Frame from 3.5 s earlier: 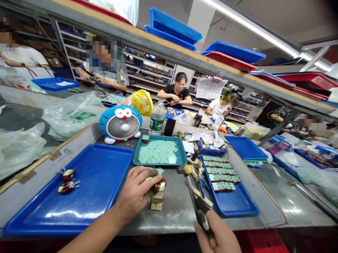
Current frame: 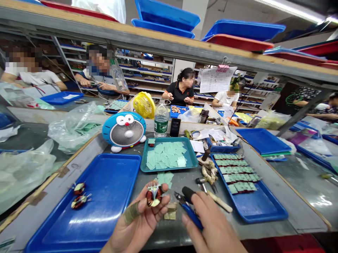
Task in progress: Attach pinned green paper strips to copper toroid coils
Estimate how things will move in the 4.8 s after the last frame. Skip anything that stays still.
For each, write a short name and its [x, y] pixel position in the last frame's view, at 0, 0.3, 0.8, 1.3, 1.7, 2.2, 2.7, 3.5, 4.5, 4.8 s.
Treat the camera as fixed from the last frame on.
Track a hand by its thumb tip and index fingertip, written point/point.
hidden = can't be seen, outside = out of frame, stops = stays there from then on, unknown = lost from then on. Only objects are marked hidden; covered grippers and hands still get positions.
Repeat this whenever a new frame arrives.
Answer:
copper toroid coil with green square: [154, 196] [155, 200] [154, 199] [153, 197] [159, 199] [161, 198] [161, 199] [169, 196] [160, 191] [154, 190]
blue-handled wire cutters: [187, 208] [174, 210] [168, 203] [184, 196] [172, 230] [180, 212] [180, 211] [186, 199] [174, 201] [168, 200]
left hand: [147, 199]/[155, 182] [151, 209]/[157, 183] [158, 207]/[151, 188] [148, 207]/[154, 184] [153, 210]/[162, 187] [156, 207]/[164, 183] [157, 210]/[165, 185] [164, 202]/[168, 187] [154, 197]/[154, 188] [148, 193]/[146, 180]
right hand: [186, 216]/[185, 202] [181, 215]/[176, 207] [178, 210]/[174, 208] [179, 199]/[182, 202] [171, 219]/[168, 202] [183, 218]/[178, 207] [183, 216]/[179, 210] [173, 201]/[174, 194] [180, 203]/[175, 199] [175, 204]/[171, 198]

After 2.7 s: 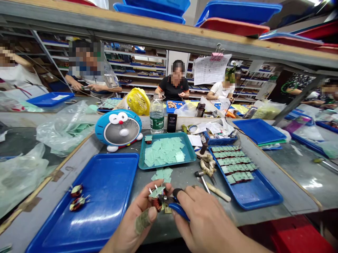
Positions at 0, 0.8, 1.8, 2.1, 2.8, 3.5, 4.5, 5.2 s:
copper toroid coil with green square: [158, 197] [166, 192] [157, 188] [151, 188] [151, 188] [156, 192] [167, 193] [177, 180]
blue-handled wire cutters: [177, 207] [183, 193] [172, 197] [166, 196] [164, 193] [182, 198] [210, 180] [215, 184]
left hand: [154, 208]/[162, 182] [161, 199]/[165, 183] [151, 195]/[151, 186] [145, 191]/[143, 179] [150, 193]/[146, 177] [147, 186]/[159, 181] [161, 193]/[169, 186] [171, 178]/[177, 160]
right hand: [182, 211]/[177, 206] [171, 197]/[171, 190] [178, 198]/[173, 195] [173, 199]/[168, 194] [170, 196]/[169, 195] [170, 206]/[172, 185] [202, 180]/[208, 176] [181, 189]/[185, 175]

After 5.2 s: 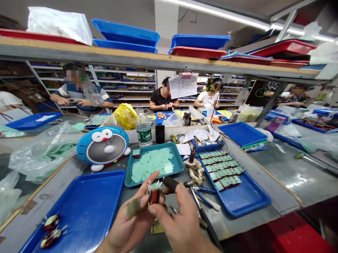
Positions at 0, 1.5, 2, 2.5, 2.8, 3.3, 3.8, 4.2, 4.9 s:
copper toroid coil with green square: [154, 196] [245, 174] hidden hidden hidden hidden hidden hidden hidden
copper toroid coil: [51, 222] hidden [45, 233] [88, 213] [152, 225] [144, 221] [134, 230] [123, 243] outside
brown-handled pliers: [201, 222] [201, 222] [201, 222] [201, 222] [201, 222] [184, 224] [176, 230] [165, 237] [160, 234]
right hand: [157, 205]/[161, 190] [248, 174]/[251, 174] unknown

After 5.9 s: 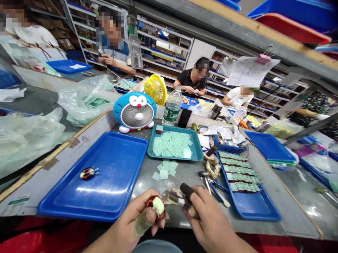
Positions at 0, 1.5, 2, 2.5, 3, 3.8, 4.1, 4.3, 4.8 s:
copper toroid coil: [156, 207] [160, 201] [158, 210] [162, 213] [165, 205] [162, 195] [165, 194] [167, 200] [159, 198]
brown-handled pliers: [185, 203] [184, 202] [186, 207] [187, 209] [192, 210] [181, 190] [184, 189] [186, 190] [188, 199]
left hand: [152, 211]/[165, 210] [167, 208]/[168, 198] [158, 213]/[167, 215] [160, 215]/[169, 221] [170, 214]/[172, 210] [166, 208]/[166, 183] [160, 205]/[162, 188] [165, 212]/[164, 192] [165, 207]/[164, 198]
right hand: [193, 212]/[187, 206] [193, 213]/[184, 203] [198, 211]/[193, 213] [198, 215]/[191, 211] [194, 219]/[188, 208] [175, 197]/[170, 184] [176, 194]/[173, 183] [175, 198]/[174, 190] [196, 209]/[190, 203]

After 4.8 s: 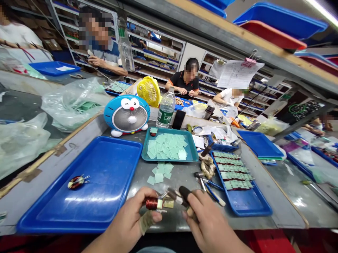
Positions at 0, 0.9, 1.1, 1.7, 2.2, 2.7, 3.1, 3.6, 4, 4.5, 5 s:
copper toroid coil: [154, 204] [155, 210] [154, 210] [148, 213] [151, 207] [159, 206] [159, 198] [157, 210] [156, 216] [158, 217] [161, 211]
brown-handled pliers: [183, 202] [182, 204] [182, 203] [186, 200] [179, 212] [182, 209] [180, 200] [187, 208] [184, 213] [186, 218] [189, 212]
left hand: [159, 213]/[158, 204] [161, 221]/[164, 208] [162, 221]/[165, 209] [147, 222]/[158, 217] [154, 214]/[159, 202] [162, 218]/[166, 196] [165, 206]/[165, 190] [158, 215]/[167, 212] [154, 217]/[169, 215] [156, 214]/[168, 219] [160, 215]/[172, 213]
right hand: [191, 212]/[185, 207] [195, 210]/[190, 213] [196, 208]/[188, 210] [195, 209]/[187, 207] [186, 221]/[180, 213] [192, 218]/[181, 212] [193, 214]/[182, 199] [198, 216]/[189, 212] [197, 217]/[190, 218] [198, 221]/[191, 223] [202, 219]/[195, 218]

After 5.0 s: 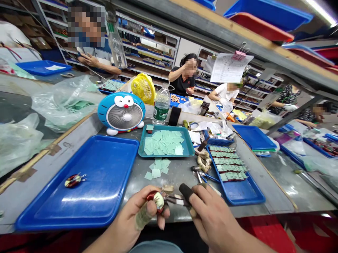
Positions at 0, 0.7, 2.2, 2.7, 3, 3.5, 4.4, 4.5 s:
copper toroid coil: [155, 201] [154, 199] [145, 210] [138, 206] [142, 206] [140, 192] [154, 185] [157, 185]
brown-handled pliers: [184, 202] [177, 200] [172, 202] [174, 202] [171, 204] [184, 174] [178, 177] [182, 179]
left hand: [154, 205]/[166, 203] [160, 207]/[164, 196] [142, 210]/[157, 215] [136, 210]/[150, 208] [145, 214]/[154, 202] [141, 198]/[145, 184] [155, 187]/[159, 180] [160, 188]/[164, 181]
right hand: [196, 208]/[189, 207] [187, 209]/[178, 202] [184, 208]/[173, 204] [183, 211]/[170, 197] [182, 213]/[170, 203] [178, 178]/[180, 179] [168, 178]/[165, 174] [171, 181]/[166, 178]

